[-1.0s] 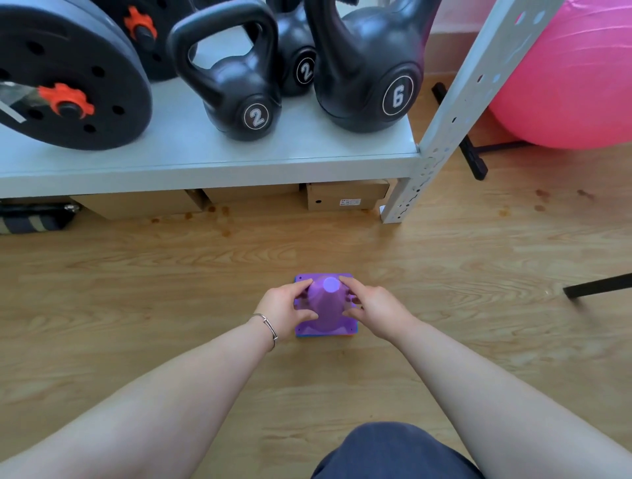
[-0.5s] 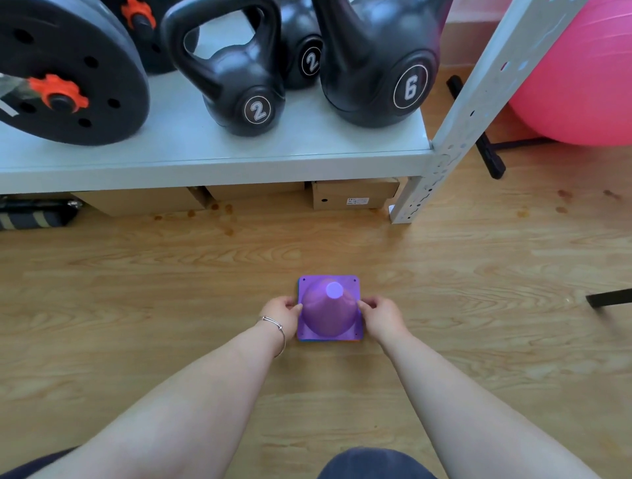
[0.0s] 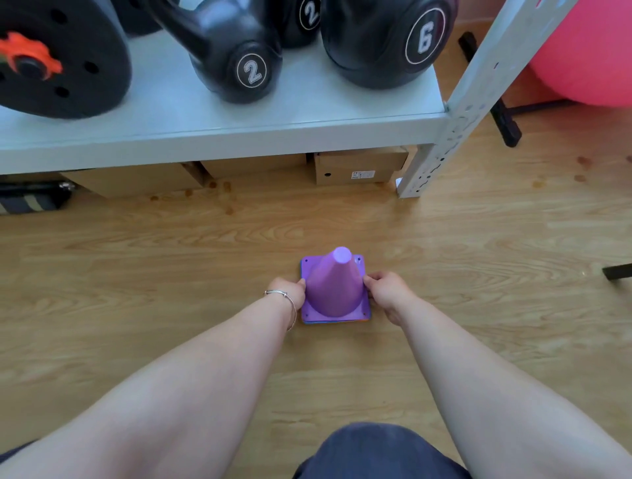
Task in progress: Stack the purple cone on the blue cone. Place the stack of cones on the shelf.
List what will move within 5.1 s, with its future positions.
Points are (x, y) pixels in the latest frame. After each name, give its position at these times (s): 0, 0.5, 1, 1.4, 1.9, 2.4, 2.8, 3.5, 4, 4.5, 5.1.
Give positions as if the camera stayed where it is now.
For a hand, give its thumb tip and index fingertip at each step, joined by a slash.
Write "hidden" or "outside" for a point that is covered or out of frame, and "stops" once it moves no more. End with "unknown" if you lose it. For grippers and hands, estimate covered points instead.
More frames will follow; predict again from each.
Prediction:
stack of cones, purple on top: (336, 286) (337, 273) (383, 288) hidden hidden hidden hidden hidden hidden hidden hidden
left hand: (303, 280)/(303, 295) (304, 270)/(309, 271) (315, 284)/(329, 287) unknown
right hand: (361, 280)/(359, 292) (371, 272)/(364, 280) (444, 287)/(438, 305) unknown

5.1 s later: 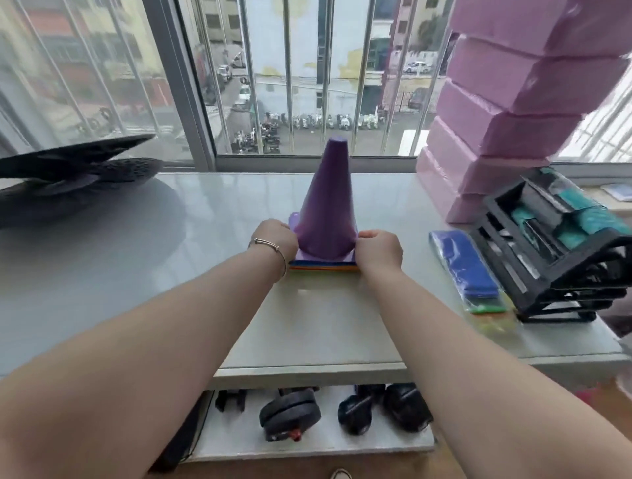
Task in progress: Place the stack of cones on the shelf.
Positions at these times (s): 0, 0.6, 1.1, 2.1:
stack of cones, purple on top: (328, 212) (322, 188) (323, 172) (323, 160)
left hand: (286, 239)/(294, 248) (289, 211)/(295, 221) (293, 193)/(301, 202) (293, 190)/(302, 192)
right hand: (362, 248)/(357, 245) (356, 223)/(347, 219) (356, 204)/(347, 202) (355, 190)/(345, 188)

